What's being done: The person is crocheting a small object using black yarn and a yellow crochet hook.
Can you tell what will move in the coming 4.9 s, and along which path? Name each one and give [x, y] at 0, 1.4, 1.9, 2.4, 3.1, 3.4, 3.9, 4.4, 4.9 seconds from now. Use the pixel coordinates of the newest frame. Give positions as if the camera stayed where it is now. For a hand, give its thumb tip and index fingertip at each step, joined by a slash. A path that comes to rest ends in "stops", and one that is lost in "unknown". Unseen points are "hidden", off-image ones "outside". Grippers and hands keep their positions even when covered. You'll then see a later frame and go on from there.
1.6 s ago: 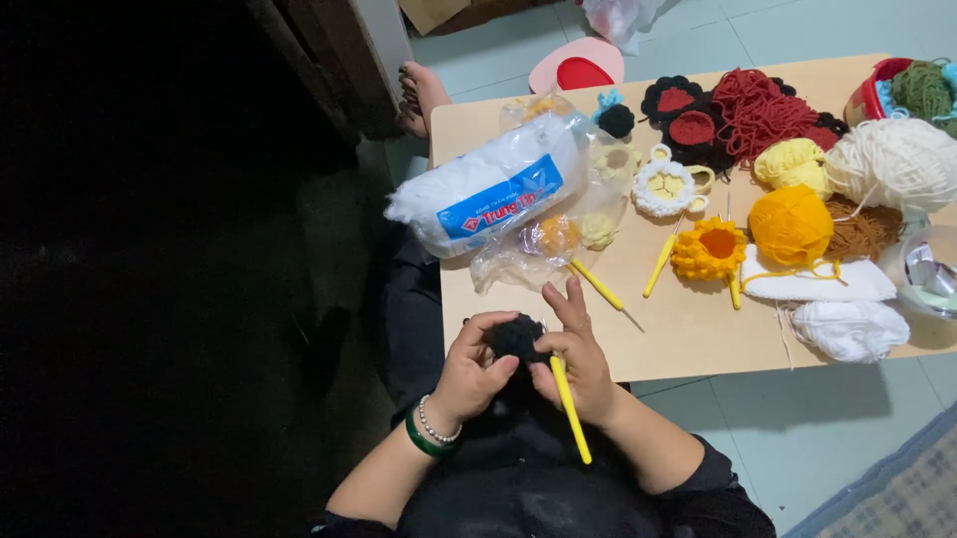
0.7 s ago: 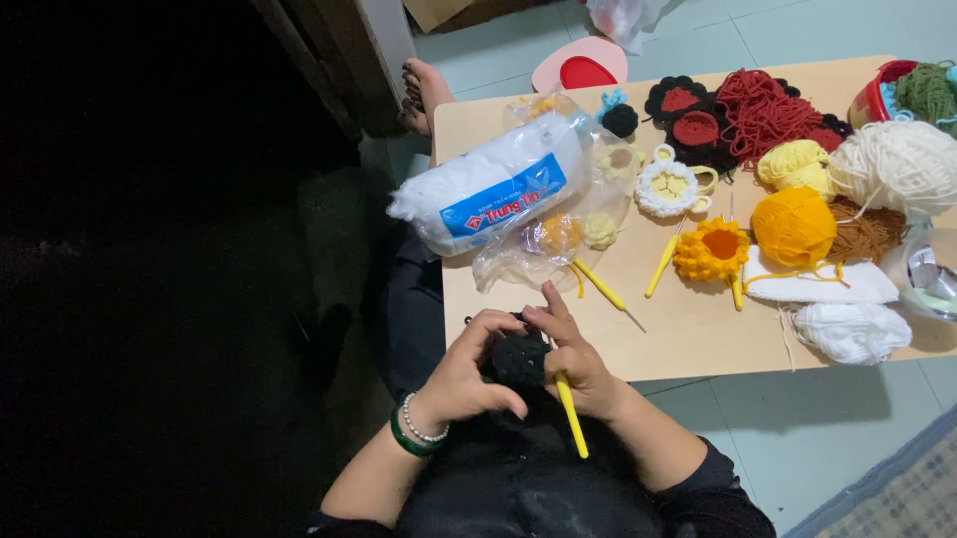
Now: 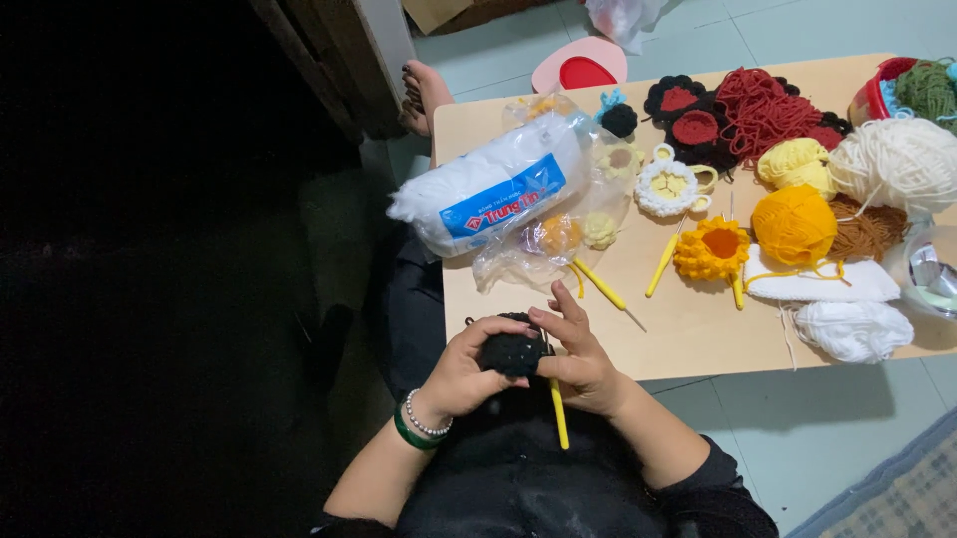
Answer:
small black crochet piece: [513, 353] [528, 342] [520, 318] [512, 316] [515, 314] [511, 308] [511, 318] [507, 333] [510, 337]
yellow crochet hook: [556, 398] [537, 256] [582, 254] [610, 298] [588, 326] [560, 323] stops
yellow crochet hook: [607, 293] [607, 293] [607, 293] [607, 293] [607, 293] [607, 293] [607, 281] [626, 340] [525, 385]
left hand: [534, 387]/[529, 328] [480, 293]/[533, 322] [522, 329]/[519, 300] [524, 337]/[507, 295] [501, 305]/[504, 296] [495, 306]/[504, 286] [524, 348]/[509, 287] [503, 348]/[506, 310] [490, 324]/[514, 318]
right hand: [521, 374]/[523, 369] [527, 286]/[528, 295] [548, 280]/[546, 286] [550, 298]/[550, 304] [563, 299]/[559, 297] [575, 293]/[565, 271] [618, 295]/[615, 274] [631, 346]/[619, 335] [548, 377]/[537, 365]

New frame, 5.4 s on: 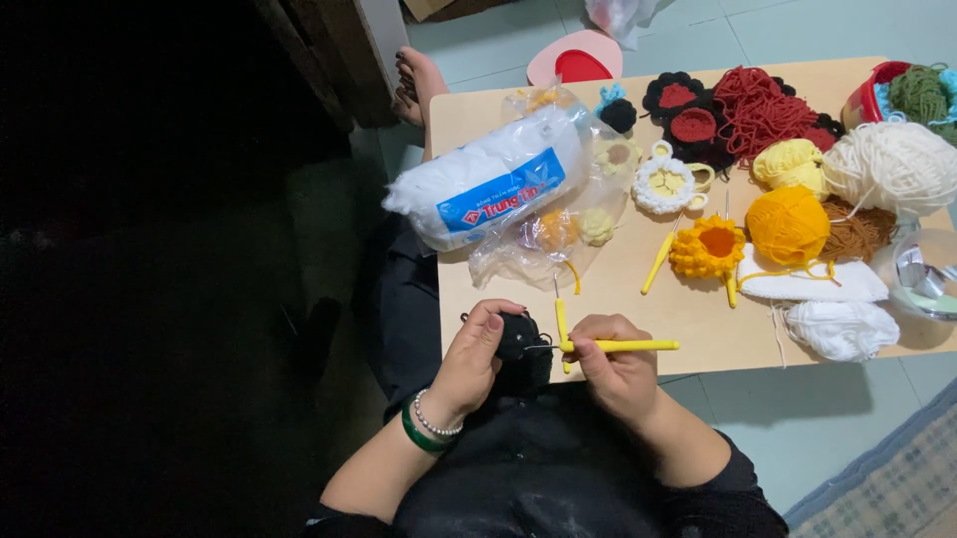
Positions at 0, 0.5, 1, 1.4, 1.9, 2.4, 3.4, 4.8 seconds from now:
small black crochet piece: [514, 335] [514, 330] [516, 333] [506, 330] [496, 329] [509, 322] [510, 322] [511, 334]
yellow crochet hook: [606, 345] [597, 365] [571, 394] [568, 394] [544, 396] [579, 340] [614, 347] [570, 382]
left hand: [493, 312]/[519, 309] [520, 341]/[519, 304] [518, 350]/[516, 313] [505, 342]/[503, 306] [446, 296]/[490, 303] [515, 317]/[508, 292] [516, 336]/[504, 296] [501, 329]/[510, 307]
right hand: [579, 341]/[571, 341] [544, 359]/[547, 355] [525, 371]/[533, 357] [520, 380]/[528, 358] [500, 373]/[498, 354] [548, 337]/[540, 321] [594, 336]/[571, 331] [537, 371]/[523, 357]

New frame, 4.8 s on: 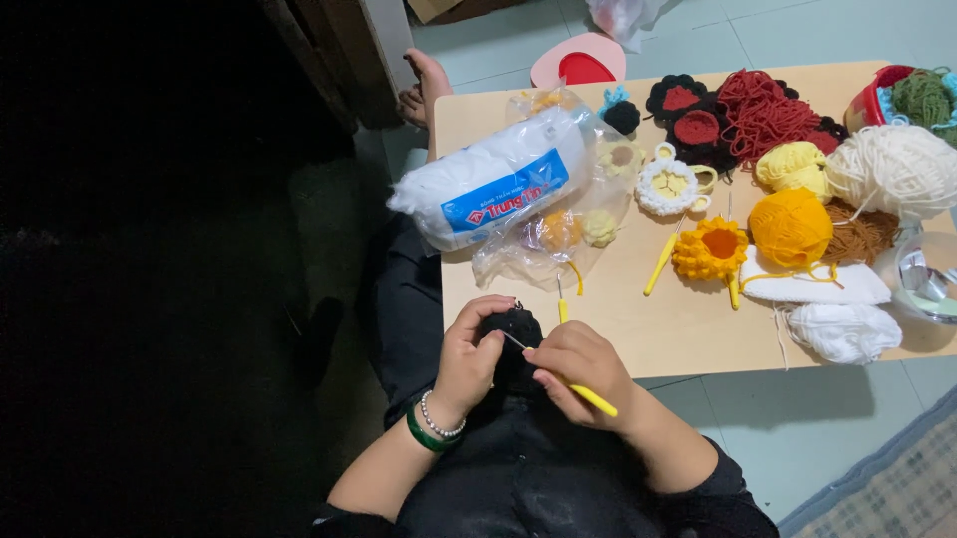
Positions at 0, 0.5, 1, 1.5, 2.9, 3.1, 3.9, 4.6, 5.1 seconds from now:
yellow crochet hook: [567, 380] [609, 315] [613, 318] [603, 335] [593, 373] [593, 378] [588, 406] [609, 357] [602, 358]
left hand: [502, 329]/[511, 307] [518, 341]/[513, 294] [523, 351]/[490, 329] [527, 354]/[507, 341] [511, 353]/[495, 343] [510, 356]/[493, 347] [512, 360]/[494, 356] [511, 357]/[492, 355] [509, 367]/[492, 362]
right hand: [537, 371]/[523, 357] [611, 313]/[589, 330] [648, 346]/[596, 309] [589, 336]/[569, 334] [560, 372]/[551, 355] [562, 376]/[550, 355] [554, 400]/[547, 372] [604, 358]/[589, 353] [586, 357]/[577, 350]

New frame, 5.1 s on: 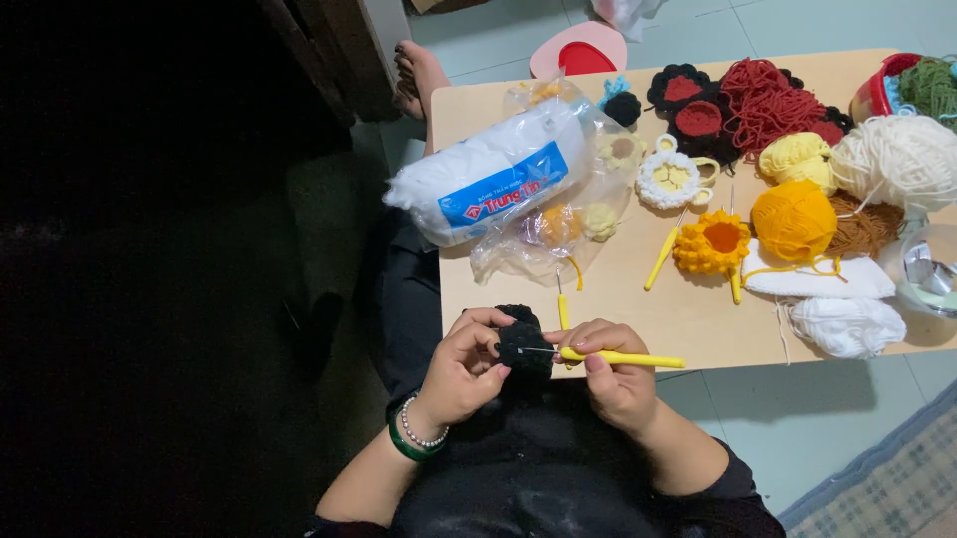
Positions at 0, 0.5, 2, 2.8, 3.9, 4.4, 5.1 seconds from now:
yellow crochet hook: [606, 357] [610, 356] [606, 356] [605, 341] [603, 373] [602, 377] [594, 380]
left hand: [512, 366]/[495, 360] [513, 366]/[497, 361] [504, 370]/[493, 364] [503, 370]/[494, 368] [520, 355]/[509, 313] [518, 367]/[508, 309] [530, 358]/[509, 295]
right hand: [590, 356]/[580, 349] [595, 354]/[582, 351] [591, 361]/[581, 358] [594, 341]/[589, 341] [583, 372]/[577, 367] [578, 369]/[572, 360] [569, 371]/[564, 364]

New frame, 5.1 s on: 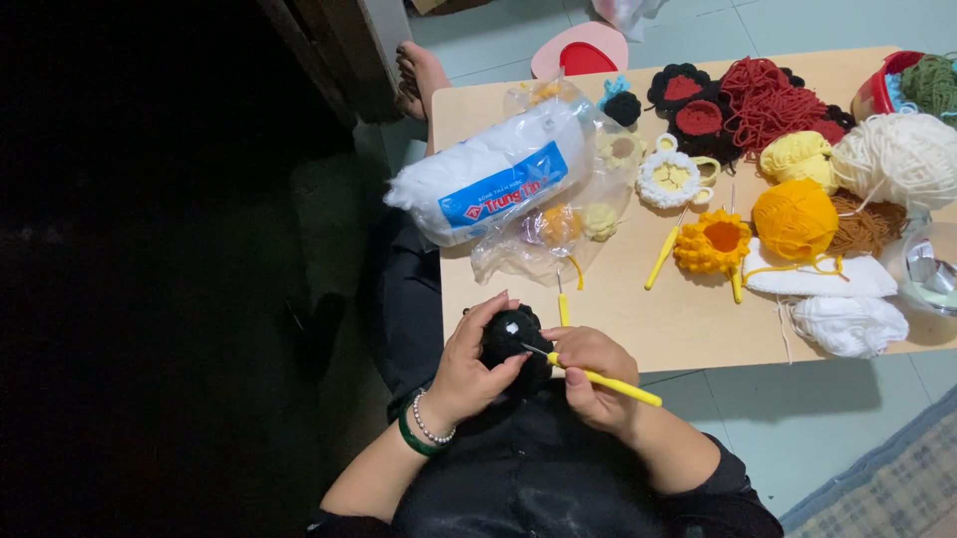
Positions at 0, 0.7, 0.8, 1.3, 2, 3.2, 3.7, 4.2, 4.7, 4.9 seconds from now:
yellow crochet hook: [592, 377] [606, 345] [614, 308] [612, 286] [612, 286] [611, 286] [643, 313] [594, 365] [589, 371] [580, 381]
left hand: [529, 355]/[507, 292] [515, 346]/[500, 310] [523, 349]/[503, 319] [538, 370]/[517, 297] [533, 359]/[512, 317] [529, 364]/[509, 313] [530, 360]/[502, 314] [535, 368]/[511, 312] [534, 365]/[509, 315] [525, 366]/[507, 319]
right hand: [567, 368]/[563, 361] [618, 337]/[576, 330] [596, 309]/[582, 299] [573, 313]/[569, 289] [563, 334]/[560, 327] [628, 293]/[627, 284] [627, 317]/[626, 309] [573, 364]/[576, 358] [568, 367]/[573, 359] [556, 381]/[559, 371]

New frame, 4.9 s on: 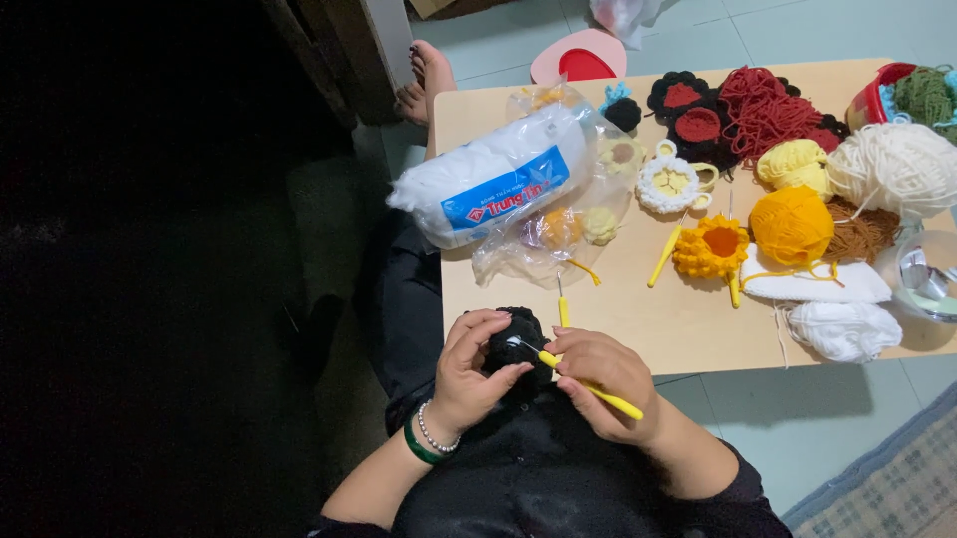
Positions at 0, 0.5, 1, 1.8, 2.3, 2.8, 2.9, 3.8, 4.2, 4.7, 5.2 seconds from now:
small black crochet piece: [513, 344] [516, 347] [514, 344] [508, 343] [511, 332] [500, 322] [499, 322] [502, 319] [506, 332] [512, 342] [514, 359]
yellow crochet hook: [564, 314] [564, 314] [564, 314] [564, 314] [564, 314] [564, 314] [564, 314] [564, 314] [587, 307] [615, 334] [609, 353]
yellow crochet hook: [583, 383] [587, 390] [590, 389] [639, 378] [642, 327] [612, 307] [603, 312] [618, 286] [626, 291] stops
left hand: [526, 369]/[509, 322] [523, 375]/[511, 325] [524, 371]/[509, 321] [486, 350]/[509, 312] [511, 350]/[514, 306] [480, 329]/[491, 296] [479, 330]/[491, 295] [496, 335]/[488, 295] [509, 348]/[499, 310] [498, 352]/[507, 309] [500, 357]/[508, 336]
right hand: [559, 383]/[562, 373] [562, 397]/[567, 386] [564, 391]/[570, 379] [625, 373]/[629, 369] [633, 306]/[638, 320] [596, 301]/[591, 297] [586, 309]/[581, 301] [589, 305]/[587, 293] [586, 320]/[580, 296] [594, 344]/[587, 299] [584, 349]/[573, 339]

